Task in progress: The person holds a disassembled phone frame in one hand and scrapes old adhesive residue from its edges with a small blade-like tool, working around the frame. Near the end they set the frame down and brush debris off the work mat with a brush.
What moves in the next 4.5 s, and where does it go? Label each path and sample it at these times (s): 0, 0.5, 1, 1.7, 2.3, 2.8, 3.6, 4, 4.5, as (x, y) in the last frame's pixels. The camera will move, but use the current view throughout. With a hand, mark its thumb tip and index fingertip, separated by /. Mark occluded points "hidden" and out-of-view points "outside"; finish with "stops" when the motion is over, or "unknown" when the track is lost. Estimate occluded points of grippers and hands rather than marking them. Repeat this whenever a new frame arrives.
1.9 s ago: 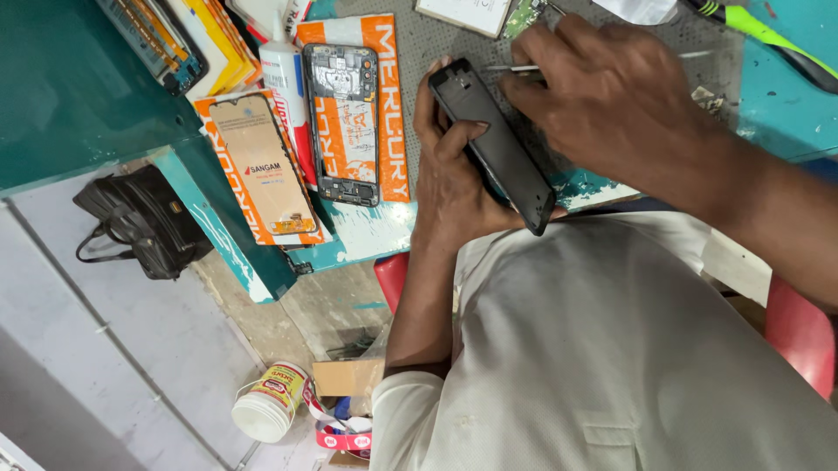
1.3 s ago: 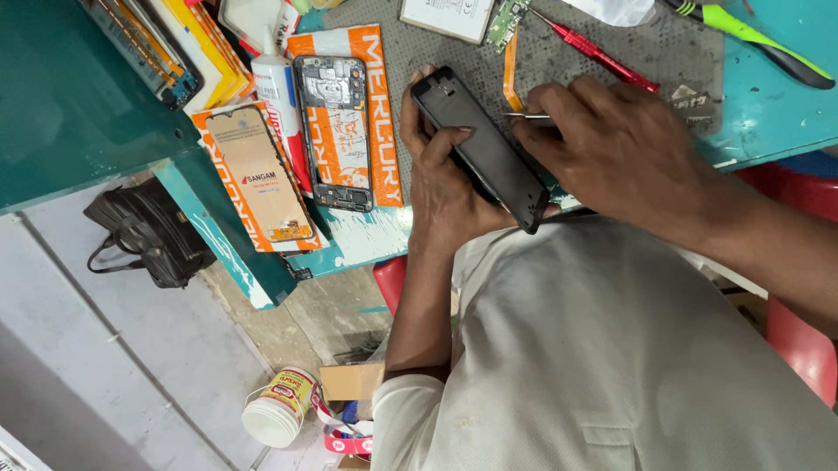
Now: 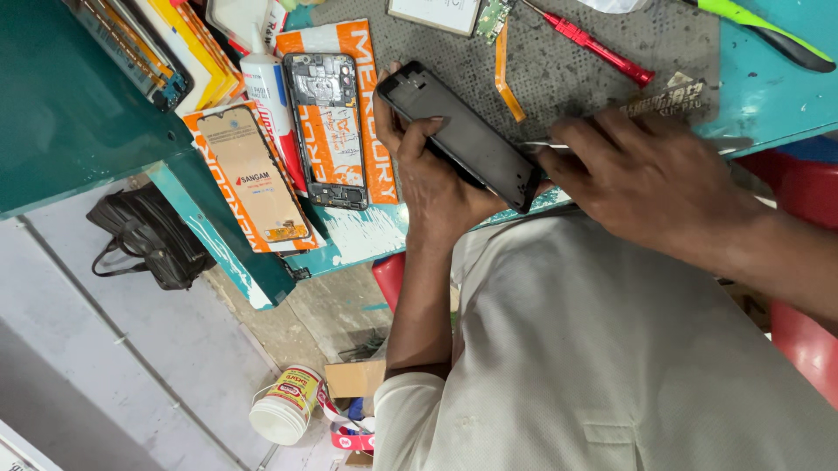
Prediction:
black phone frame: (460, 136) (397, 86) hidden hidden hidden hidden hidden hidden hidden
metal tweezers: (635, 144) (660, 74) hidden hidden hidden hidden hidden hidden hidden
left hand: (544, 166)/(432, 115) (513, 136)/(360, 63) unknown
right hand: (576, 176)/(550, 143) (601, 128)/(553, 92) outside unknown

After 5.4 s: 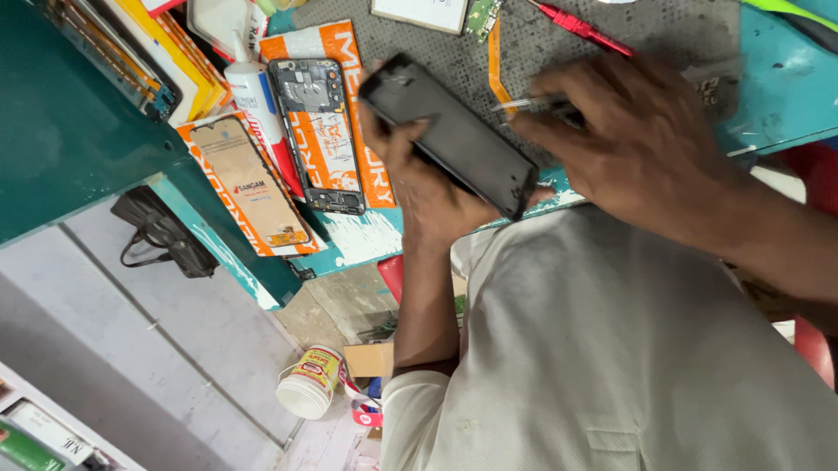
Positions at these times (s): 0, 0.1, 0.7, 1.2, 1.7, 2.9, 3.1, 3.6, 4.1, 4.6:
black phone frame: (448, 136) (458, 133) outside (411, 33) (412, 154) (418, 207) (421, 185) (428, 168) (431, 160) (438, 158)
metal tweezers: (615, 86) (605, 59) outside outside (605, 141) (581, 199) (594, 175) (606, 157) (604, 145) (603, 139)
left hand: (550, 185)/(422, 121) (552, 188)/(428, 108) (573, 94)/outside (536, 106)/outside (512, 208)/(383, 135) (510, 230)/(386, 195) (512, 216)/(390, 175) (526, 201)/(395, 156) (528, 195)/(402, 148) (534, 191)/(410, 146)
right hand: (567, 149)/(525, 122) (549, 125)/(508, 95) outside (537, 61)/(514, 9) (502, 211)/(509, 153) (512, 226)/(507, 206) (514, 217)/(517, 189) (520, 205)/(522, 174) (522, 199)/(518, 159) (540, 175)/(520, 152)

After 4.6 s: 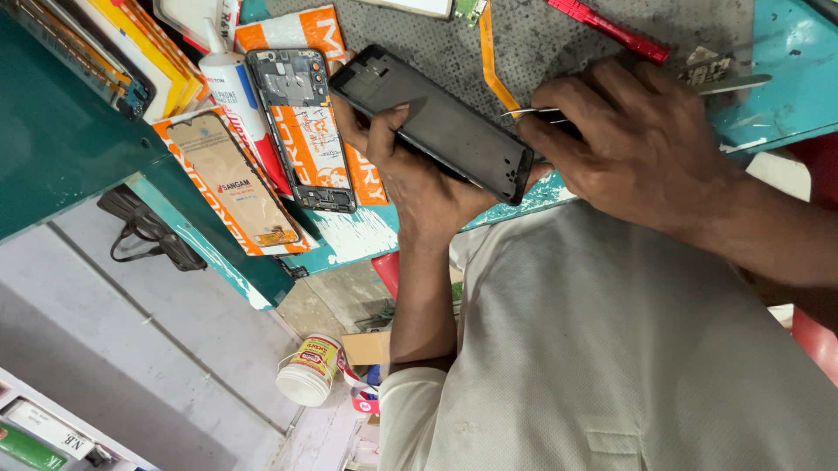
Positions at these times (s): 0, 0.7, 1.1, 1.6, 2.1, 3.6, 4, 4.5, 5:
black phone frame: (432, 124) (434, 132) (443, 138) (438, 136) (437, 140) (429, 149) stops
metal tweezers: (635, 97) (642, 108) (669, 132) (667, 127) (653, 135) (633, 146) (628, 144) (621, 144) (630, 142)
left hand: (546, 164)/(398, 108) (544, 169)/(404, 118) (552, 172)/(409, 123) (547, 177)/(400, 124) (548, 175)/(398, 130) (536, 187)/(392, 141) (534, 187)/(395, 143) stops
right hand: (554, 144)/(532, 115) (543, 176)/(539, 131) (599, 166)/(565, 149) (590, 165)/(561, 151) (548, 184)/(551, 151) (550, 176)/(534, 153) (540, 189)/(526, 152) (532, 190)/(521, 153) (533, 193)/(531, 154)

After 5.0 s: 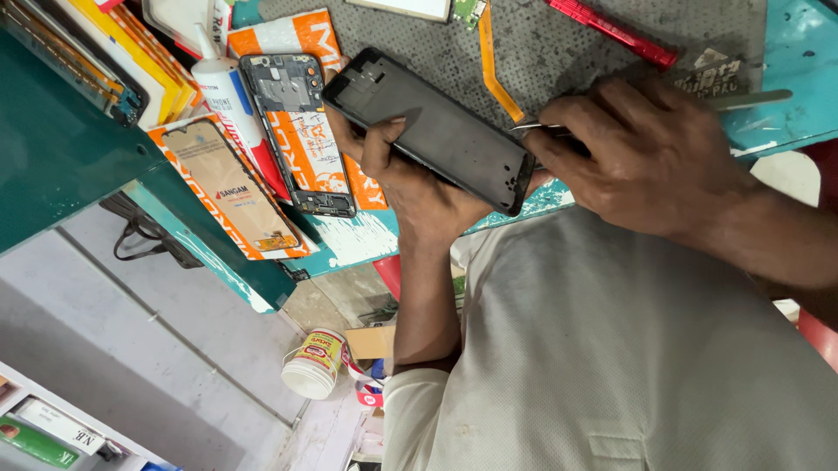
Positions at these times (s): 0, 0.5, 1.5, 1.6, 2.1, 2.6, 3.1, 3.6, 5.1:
black phone frame: (429, 131) (462, 176) (467, 161) (467, 161) (462, 155) (465, 168) (463, 172) (460, 182) (450, 240)
metal tweezers: (649, 113) (636, 99) (559, 29) (558, 27) (595, 35) (562, 34) (555, 43) (566, 79) (558, 212)
left hand: (544, 168)/(392, 126) (553, 235)/(438, 164) (563, 225)/(447, 146) (563, 224)/(444, 145) (563, 220)/(439, 141) (561, 230)/(441, 155) (558, 231)/(440, 160) (554, 235)/(435, 175) (521, 267)/(435, 245)
right hand: (540, 174)/(538, 130) (556, 143)/(524, 117) (500, 76)/(474, 54) (496, 81)/(469, 55) (509, 102)/(489, 73) (506, 84)/(490, 72) (506, 91)/(485, 79) (504, 132)/(484, 105) (517, 257)/(503, 227)

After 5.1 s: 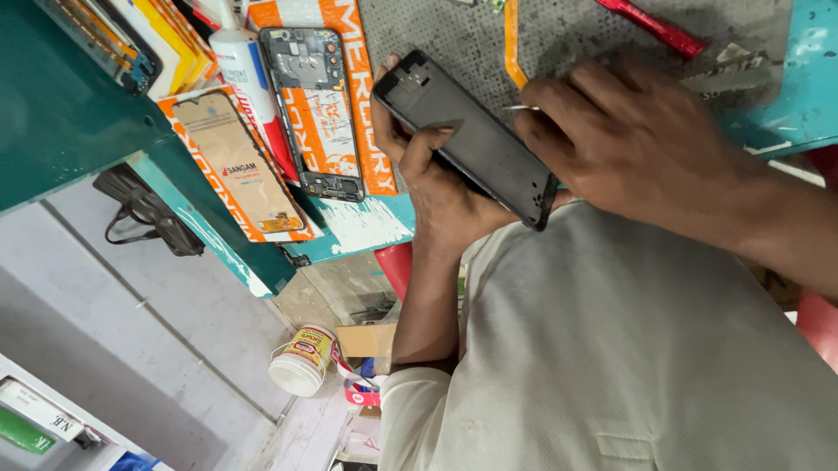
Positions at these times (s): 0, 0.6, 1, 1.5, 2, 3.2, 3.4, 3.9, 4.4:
black phone frame: (465, 139) (445, 124) (449, 171) (448, 201) (446, 217) (446, 282) (443, 275) (449, 294) (432, 316)
metal tweezers: (636, 93) (625, 63) (612, 152) (597, 196) (590, 218) (565, 294) (561, 280) (552, 303) hidden
left hand: (563, 191)/(443, 137) (559, 158)/(414, 118) (542, 200)/(421, 171) (538, 225)/(425, 200) (526, 242)/(423, 221) (514, 292)/(430, 287) (512, 288)/(423, 276) (510, 305)/(436, 302) (498, 341)/(425, 337)
right hand: (559, 175)/(546, 121) (559, 173)/(528, 98) (555, 190)/(536, 159) (544, 224)/(533, 195) (544, 242)/(533, 217) (526, 302)/(515, 284) (518, 295)/(510, 274) (516, 313)/(504, 296) unknown

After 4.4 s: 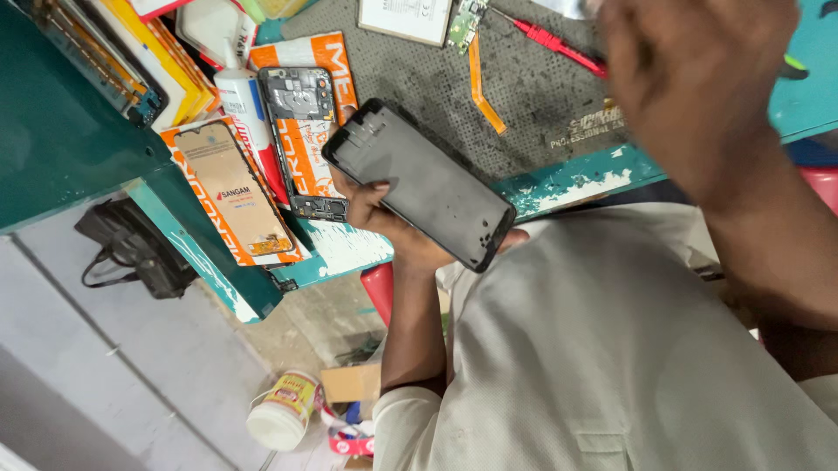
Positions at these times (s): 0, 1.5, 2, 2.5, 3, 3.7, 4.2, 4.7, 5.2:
black phone frame: (420, 184) (332, 276) (335, 263) (309, 214) (300, 194) (303, 206) (349, 193) (390, 176) (330, 236)
green and black toothbrush: (790, 63) outside (460, 122) (557, 207) (595, 150) (618, 206) (599, 187) (570, 223) (654, 240)
left hand: (529, 235)/(409, 208) (481, 349)/(255, 287) (487, 349)/(259, 279) (467, 274)/(245, 238) (481, 257)/(235, 223) (420, 226)/(257, 235) (286, 221)/(280, 173) (357, 214)/(377, 156) (273, 305)/(218, 191)

